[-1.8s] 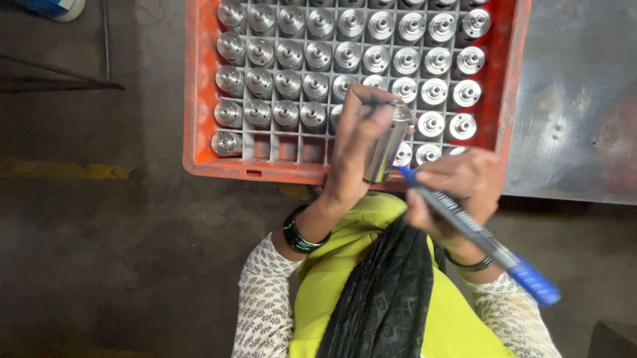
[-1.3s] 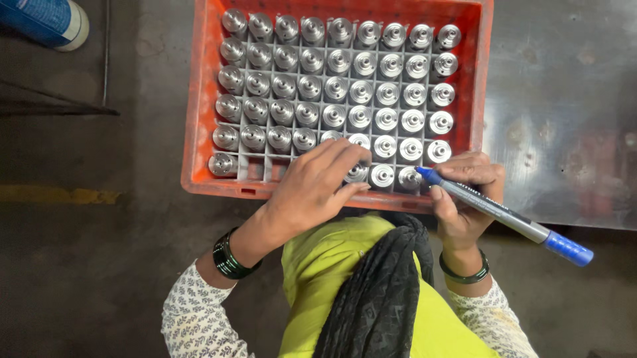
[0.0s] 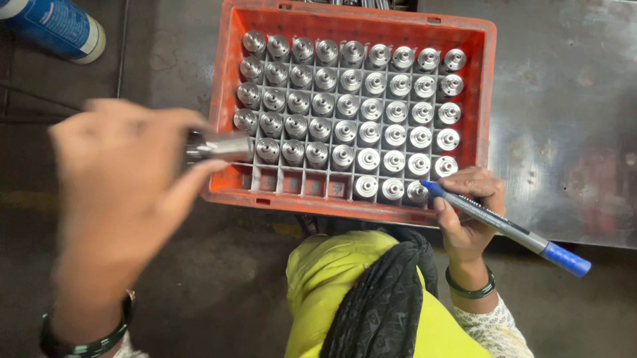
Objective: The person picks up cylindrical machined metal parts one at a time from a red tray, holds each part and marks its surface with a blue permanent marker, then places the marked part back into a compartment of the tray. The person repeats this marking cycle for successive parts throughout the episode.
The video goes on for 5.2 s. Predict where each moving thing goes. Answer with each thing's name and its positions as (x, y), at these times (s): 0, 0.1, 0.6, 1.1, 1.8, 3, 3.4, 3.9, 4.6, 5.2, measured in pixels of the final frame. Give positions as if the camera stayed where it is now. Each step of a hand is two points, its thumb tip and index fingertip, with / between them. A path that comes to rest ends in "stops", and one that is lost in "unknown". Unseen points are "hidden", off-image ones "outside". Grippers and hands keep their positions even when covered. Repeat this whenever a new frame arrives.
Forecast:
blue permanent marker: (506, 228) (507, 227) (508, 228) (467, 259) (470, 251) (477, 243) (474, 254) (466, 207) (282, 207) (254, 240)
cylindrical metal part: (217, 148) (211, 140) (368, 159) (370, 187) (374, 183) (341, 173) (334, 193) (342, 188) (353, 182) (353, 191)
left hand: (213, 174)/(188, 126) (193, 183)/(152, 78) (354, 127)/(379, 134) (364, 155)/(386, 162) (359, 141)/(381, 151) (333, 149)/(332, 138) (347, 204)/(334, 178) (361, 226)/(363, 191) (227, 174)/(232, 167) (265, 154)/(288, 133)
right hand: (437, 194)/(456, 188) (438, 196)/(458, 188) (442, 194)/(461, 188) (399, 207)/(412, 198) (408, 205)/(423, 199) (407, 214)/(420, 201) (406, 229)/(421, 210) (437, 174)/(450, 168) (258, 189)/(277, 191) (256, 223)/(260, 218)

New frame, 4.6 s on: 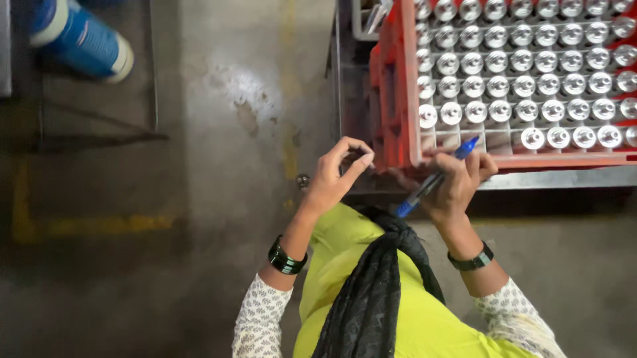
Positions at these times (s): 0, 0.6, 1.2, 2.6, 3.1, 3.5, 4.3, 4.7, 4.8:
blue permanent marker: (436, 178) (411, 215) (327, 160) (320, 28) outside outside outside (208, 112) (220, 134)
red tray of metal parts: (538, 65) (529, 72) (467, 43) (223, 79) (42, 106) outside outside stops
cylindrical metal part: (558, 137) (566, 133) (483, 103) (236, 119) (35, 76) outside hidden hidden hidden
cylindrical metal part: (532, 138) (536, 146) (455, 115) (229, 131) (48, 101) outside hidden hidden hidden
left hand: (369, 155)/(367, 149) (401, 130)/(406, 110) (338, 86)/(353, 71) (138, 88)/(150, 94) (4, 184)/(21, 190) outside outside (31, 39)/(44, 46) (55, 45)/(66, 50)
right hand: (397, 167)/(434, 162) (399, 200)/(416, 193) (309, 152)/(333, 133) (258, 10)/outside (58, 17)/(73, 20) outside outside (198, 79)/(215, 78) (210, 97)/(229, 98)

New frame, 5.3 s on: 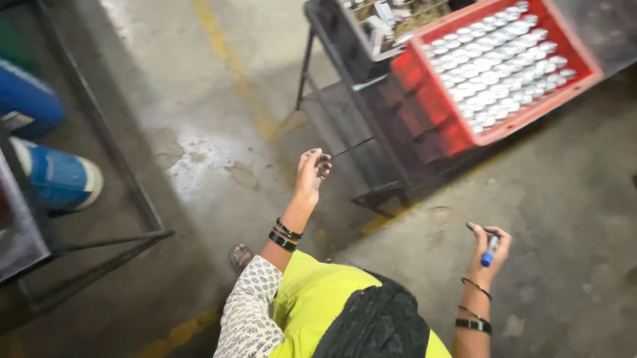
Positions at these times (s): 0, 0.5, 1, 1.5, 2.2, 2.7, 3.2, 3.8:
blue permanent marker: (491, 250) (525, 144) (519, 99) (520, 102) (574, 86) (580, 79) (568, 84) (547, 85)
cylindrical metal part: hidden (414, 53) (414, 53) (447, 35) (496, 89) (498, 85) (492, 83) (397, 62)
left hand: (320, 141)/(319, 141) (405, 69)/(402, 59) (393, 80)/(389, 57) (442, 50)/(418, 47) (485, 75)/(475, 76) (484, 68)/(483, 69) (470, 67)/(473, 69) (396, 69)/(396, 49)
right hand: (476, 215)/(489, 217) (509, 121)/(524, 119) (493, 98)/(503, 84) (497, 105)/(499, 93) (524, 95)/(533, 81) (526, 86)/(535, 72) (519, 88)/(528, 71) (508, 90)/(512, 82)

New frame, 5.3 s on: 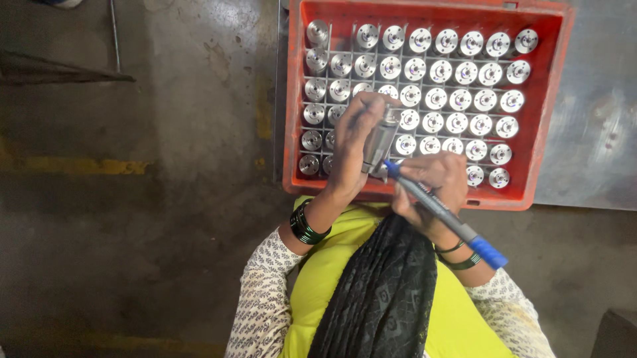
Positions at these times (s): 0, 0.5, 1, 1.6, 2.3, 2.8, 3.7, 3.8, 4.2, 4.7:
blue permanent marker: (445, 214) (464, 192) (482, 188) (481, 181) (475, 207) (458, 214) (483, 196) (482, 192) (489, 188) (495, 194)
cylindrical metal part: (379, 142) (385, 142) (337, 39) (340, 38) (345, 36) stops
cylindrical metal part: (366, 36) (366, 36) (366, 36) (364, 36) (394, 126) (396, 137) (378, 109) (373, 74) (368, 38) (368, 38)
cylindrical metal part: (393, 38) (393, 38) (393, 38) (393, 38) (393, 38) (393, 38) (393, 38) (393, 38) (393, 38) (394, 67)
left hand: (376, 109)/(389, 111) (372, 101)/(388, 106) (352, 55)/(346, 24) (378, 35)/(373, 10) (392, 104)/(399, 91) (393, 108)/(406, 101) (380, 80)/(383, 71) (387, 58)/(378, 43) (366, 54)/(383, 26) (396, 40)/outside
right hand: (406, 171)/(417, 161) (410, 162)/(422, 151) (435, 162)/(449, 156) (438, 157)/(451, 151) (428, 171)/(443, 164) (411, 170)/(426, 161) (438, 166)/(452, 159) (440, 164)/(453, 157) (445, 162)/(459, 156) (448, 169)/(464, 164)

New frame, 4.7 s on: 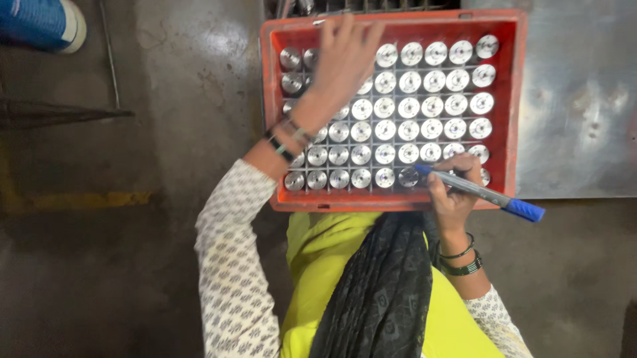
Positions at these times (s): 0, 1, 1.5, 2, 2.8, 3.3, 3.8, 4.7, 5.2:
blue permanent marker: (479, 192) (445, 209) (435, 213) (472, 208) (471, 198) (481, 193) (443, 204) (464, 198) (484, 165)
cylindrical metal part: (365, 87) (371, 148) (373, 144) (368, 115) (363, 80) (359, 57) stops
cylindrical metal part: (386, 56) (386, 56) (386, 56) (386, 56) (394, 35) (392, 132) (388, 141) (386, 121) (385, 68)
left hand: (370, 56)/(375, 15) (369, 126)/(376, 117) (367, 109)/(378, 112) (378, 96)/(369, 84) (388, 60)/(390, 25) (389, 102)/(400, 106) (397, 124)/(389, 113) (387, 95)/(384, 90) (399, 72)/(387, 49)
right hand: (432, 172)/(447, 165) (392, 169)/(406, 161) (390, 172)/(404, 163) (415, 172)/(431, 166) (427, 171)/(442, 165) (428, 171)/(446, 166) (399, 163)/(414, 162) (415, 164)/(431, 160) (457, 132)/(473, 123)

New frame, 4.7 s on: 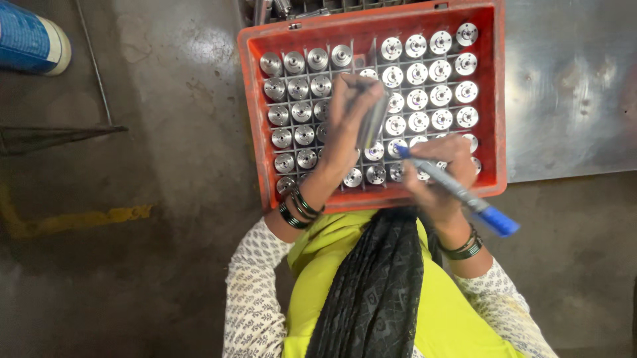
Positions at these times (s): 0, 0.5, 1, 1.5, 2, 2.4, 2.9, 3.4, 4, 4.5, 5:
blue permanent marker: (456, 190) (474, 155) (468, 154) (462, 180) (458, 194) (424, 209) (415, 222) (449, 213) (463, 198) (473, 194) (444, 196)
cylindrical metal part: (372, 117) (368, 64) (366, 60) (365, 57) (363, 53) (363, 53) (363, 53) (363, 53) (363, 53) hidden hidden
cylindrical metal part: (391, 49) (391, 49) (385, 37) (377, 24) (366, 147) (362, 162) (362, 168) (362, 161) hidden hidden hidden
cylindrical metal part: (415, 46) (415, 46) (415, 46) (415, 46) (415, 46) hidden hidden hidden hidden (399, 62) (358, 161)
left hand: (371, 91)/(369, 87) (382, 67)/(368, 45) (395, 61)/(399, 29) (364, 35)/(357, 15) (359, 123)/(372, 117) (358, 140)/(372, 133) (352, 141)/(364, 141) (364, 140)/(364, 130) (408, 61)/(418, 28) (374, 61)/(387, 43) (347, 136)/(369, 137)
right hand: (405, 159)/(420, 154) (445, 124)/(459, 114) (440, 128)/(451, 120) (444, 152)/(458, 134) (409, 171)/(421, 161) (379, 181)/(392, 172) (376, 192)/(387, 183) (401, 188)/(414, 180) (424, 169)/(437, 163) (429, 168)/(444, 162) (397, 174)/(407, 165)

